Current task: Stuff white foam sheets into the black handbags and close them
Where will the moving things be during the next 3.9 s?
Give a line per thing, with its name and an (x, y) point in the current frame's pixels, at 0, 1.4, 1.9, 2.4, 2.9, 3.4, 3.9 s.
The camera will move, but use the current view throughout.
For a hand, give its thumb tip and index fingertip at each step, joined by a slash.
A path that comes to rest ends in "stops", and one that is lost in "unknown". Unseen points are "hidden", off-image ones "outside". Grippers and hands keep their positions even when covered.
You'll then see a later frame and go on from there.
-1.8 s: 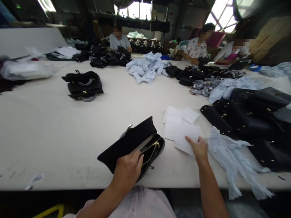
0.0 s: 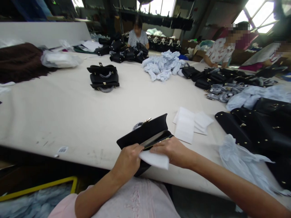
black handbag with gold clasp: (145, 139) (155, 128) (143, 142) (144, 142) (146, 142) stops
white foam sheet: (155, 159) hidden (153, 152) hidden hidden hidden hidden
right hand: (159, 155)/(152, 155) (156, 148)/(157, 153) (160, 150)/(160, 152) (175, 149)/(174, 146) (176, 144)/(173, 139) (178, 142)/(174, 134) (179, 148)/(172, 143)

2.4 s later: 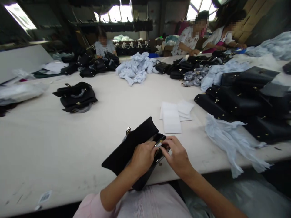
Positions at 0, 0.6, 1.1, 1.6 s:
left hand: (156, 147)/(159, 148) (158, 146)/(155, 149) (159, 145)/(161, 139) (158, 146)/(161, 150)
right hand: (163, 146)/(161, 144) (163, 141)/(160, 137) (163, 139)/(158, 132) (168, 143)/(161, 141)

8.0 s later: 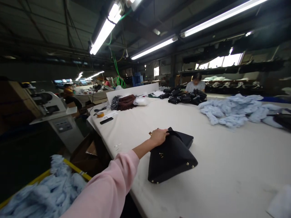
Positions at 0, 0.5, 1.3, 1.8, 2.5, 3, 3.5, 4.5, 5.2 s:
black handbag with gold clasp: (172, 156) (172, 144) stops
black handbag with gold clasp: (178, 178) outside outside outside outside outside outside (202, 203) (198, 194)
left hand: (169, 134)/(168, 134) (247, 211)/(240, 205) (187, 182)/(182, 174) (190, 201)/(184, 209) outside outside (189, 206)/(187, 210) (181, 196)/(182, 195) (198, 217)/(211, 208)

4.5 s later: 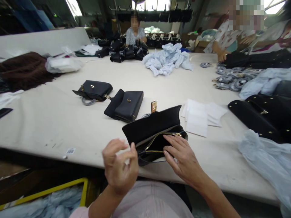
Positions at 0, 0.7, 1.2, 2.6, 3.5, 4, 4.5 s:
white foam sheet: (197, 118) (199, 121) hidden (164, 154) (157, 150) (157, 152) (160, 150)
left hand: (138, 145)/(138, 144) (154, 146)/(160, 135) (157, 149)/(163, 136) (150, 153)/(155, 147) (143, 153)/(143, 149) (149, 159)/(151, 154) (146, 154)/(153, 153)
right hand: (167, 151)/(164, 150) (198, 125)/(211, 119) unknown

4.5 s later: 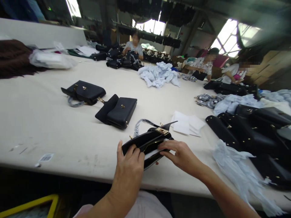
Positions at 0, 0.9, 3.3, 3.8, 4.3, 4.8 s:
black handbag with gold clasp: (148, 145) (156, 143) (146, 147) (141, 151) (144, 151) (143, 149)
left hand: (139, 159)/(144, 158) (148, 144)/(160, 137) unknown
right hand: (162, 152)/(158, 151) (167, 145)/(163, 143) (172, 150)/(167, 146) (169, 153)/(161, 148) (166, 151)/(162, 147) (168, 149)/(165, 148)

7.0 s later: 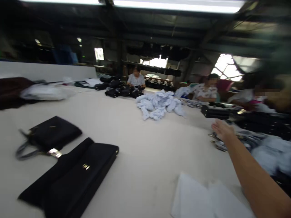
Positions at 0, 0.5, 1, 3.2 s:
black handbag with gold clasp: (75, 177) (75, 177) (83, 192) outside
right hand: (216, 118)/(213, 122) (103, 192)/(112, 175) unknown

